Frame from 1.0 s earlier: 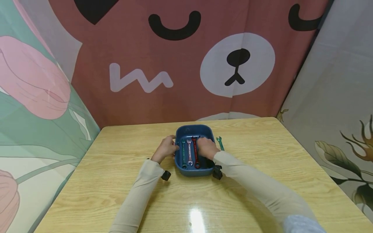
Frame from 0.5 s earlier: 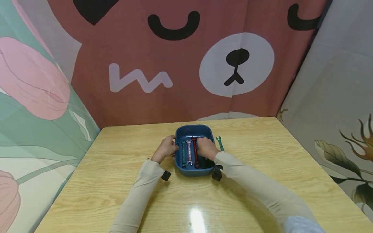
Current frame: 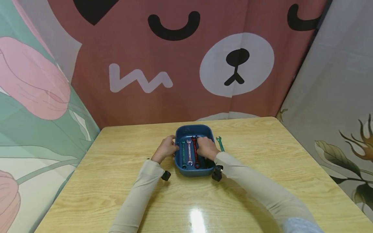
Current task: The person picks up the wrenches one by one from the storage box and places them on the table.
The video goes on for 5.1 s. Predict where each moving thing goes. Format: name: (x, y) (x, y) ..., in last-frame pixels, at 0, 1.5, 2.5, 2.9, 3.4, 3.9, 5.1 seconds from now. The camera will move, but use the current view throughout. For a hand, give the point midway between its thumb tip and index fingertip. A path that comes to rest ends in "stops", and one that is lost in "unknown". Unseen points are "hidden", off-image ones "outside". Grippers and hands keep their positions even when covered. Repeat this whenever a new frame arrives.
black wrench: (204, 153) (205, 148) (205, 145) (205, 144) (206, 142) (208, 141) (212, 139)
right hand: (200, 148) (200, 141) (201, 138) (202, 138) (204, 137) (205, 135) (210, 135)

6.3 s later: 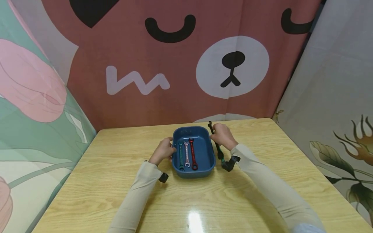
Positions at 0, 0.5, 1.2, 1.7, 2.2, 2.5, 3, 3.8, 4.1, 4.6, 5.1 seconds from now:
black wrench: (216, 140) (219, 140) (223, 141) (225, 143) (226, 145) (227, 147) (227, 149) stops
right hand: (213, 133) (217, 133) (222, 135) (224, 136) (225, 138) (226, 139) (226, 142) stops

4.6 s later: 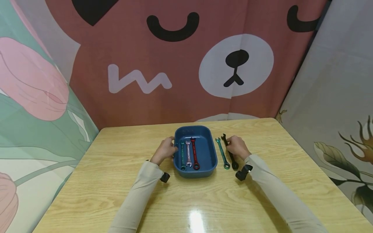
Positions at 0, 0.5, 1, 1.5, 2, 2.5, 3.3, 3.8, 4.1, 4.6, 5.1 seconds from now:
right hand: (229, 145) (229, 144) (229, 145) (229, 145) (229, 145) (225, 139) (221, 134) (219, 131) (218, 130) (216, 129) (212, 131)

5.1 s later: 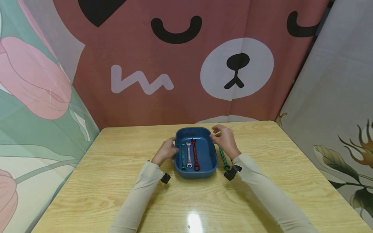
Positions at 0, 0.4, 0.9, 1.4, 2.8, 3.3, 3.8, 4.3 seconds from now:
right hand: (212, 132) (208, 135) (204, 137) (202, 139) (198, 145) (198, 144) (198, 142) (198, 138)

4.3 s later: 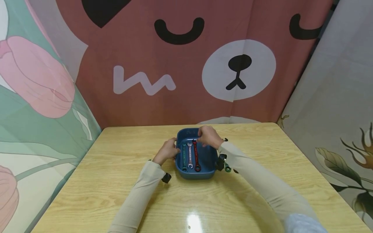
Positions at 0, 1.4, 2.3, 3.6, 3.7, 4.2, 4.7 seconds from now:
right hand: (199, 139) (196, 142) (195, 149) (197, 147) stops

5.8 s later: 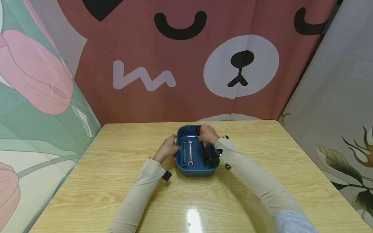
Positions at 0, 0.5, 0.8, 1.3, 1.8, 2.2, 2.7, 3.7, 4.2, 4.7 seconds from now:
red wrench: (203, 144) (205, 141) (207, 140) (210, 138) (213, 136) (217, 135) (222, 134) (231, 137) (234, 138) (236, 143)
right hand: (203, 139) (206, 136) (208, 135) (210, 133) (214, 131) (217, 132) (221, 132) (232, 133) (234, 136) (237, 140)

